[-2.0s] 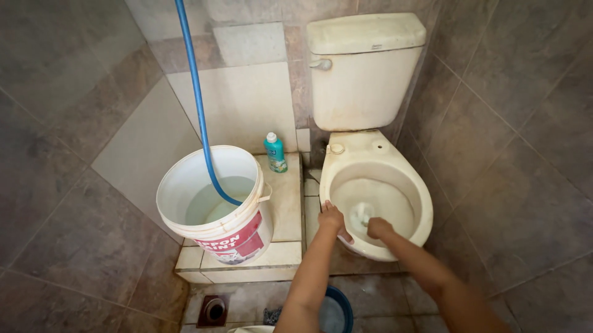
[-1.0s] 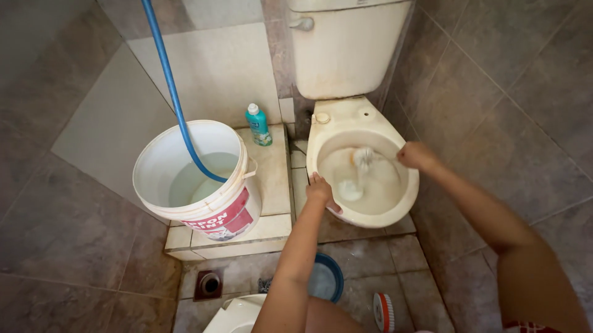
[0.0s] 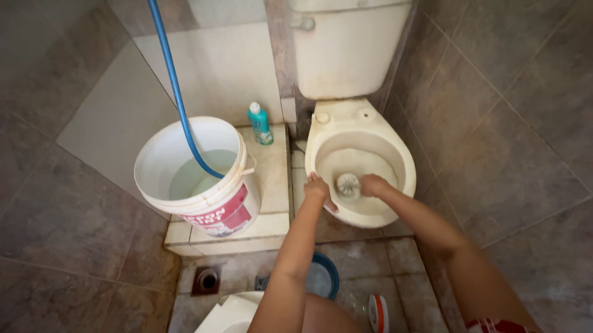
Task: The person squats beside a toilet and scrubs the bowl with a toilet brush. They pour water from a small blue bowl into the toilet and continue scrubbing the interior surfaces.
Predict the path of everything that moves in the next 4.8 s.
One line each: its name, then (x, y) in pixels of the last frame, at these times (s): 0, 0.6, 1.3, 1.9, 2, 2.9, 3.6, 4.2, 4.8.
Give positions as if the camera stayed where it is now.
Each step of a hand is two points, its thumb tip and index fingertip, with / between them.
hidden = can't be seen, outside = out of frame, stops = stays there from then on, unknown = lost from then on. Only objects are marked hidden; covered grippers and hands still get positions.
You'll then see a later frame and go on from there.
white toilet brush: (352, 185) (349, 179) (351, 180) (348, 171) (352, 184) (359, 157) (380, 161) (392, 181) (375, 200)
right hand: (362, 188)/(364, 187) (364, 176)/(368, 179) (364, 178)/(368, 180) (367, 173)/(371, 177) (368, 180)/(372, 184) (377, 160)/(380, 161) (396, 160)/(400, 164) (414, 177)/(419, 177) (403, 197)/(407, 198)

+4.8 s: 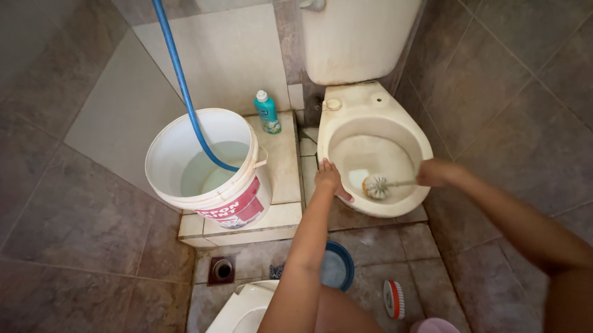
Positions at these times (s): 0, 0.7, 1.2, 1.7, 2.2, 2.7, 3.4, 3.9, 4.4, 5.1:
white toilet brush: (387, 185) (369, 173) (380, 181) (385, 144) (380, 146) (427, 141) (408, 139) (372, 142) (388, 140) (360, 162)
left hand: (351, 202)/(331, 163) (362, 192)/(340, 162) (372, 197)/(343, 161) (369, 198)/(338, 160) (367, 202)/(338, 162) stops
right hand: (417, 181)/(421, 182) (395, 179)/(393, 178) (399, 186)/(398, 184) (405, 158)/(407, 159) (412, 162)/(410, 161) (467, 149)/(476, 160) (439, 155)/(441, 158) (390, 164)/(388, 164) (421, 156)/(417, 156) (387, 176)/(384, 176)

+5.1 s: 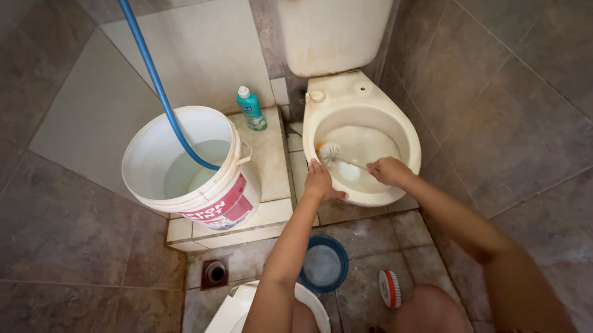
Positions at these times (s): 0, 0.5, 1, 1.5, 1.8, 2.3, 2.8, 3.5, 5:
white toilet brush: (343, 159) (357, 168) (360, 166) (392, 172) (393, 177) (387, 183) (373, 202) (342, 188) (336, 159)
left hand: (347, 198)/(319, 162) (345, 193)/(317, 159) (345, 196)/(327, 169) (358, 212)/(327, 196) (356, 215)/(325, 208) (344, 207)/(315, 203) (304, 202)/(283, 191) (275, 203)/(255, 191) (256, 217)/(243, 218)
right hand: (370, 171)/(368, 171) (373, 169)/(377, 166) (378, 174)/(380, 177) (409, 185)/(407, 188) (413, 191)/(410, 195) (410, 195)/(410, 200) (393, 215)/(395, 221) (360, 200)/(364, 210) (361, 166)/(362, 177)

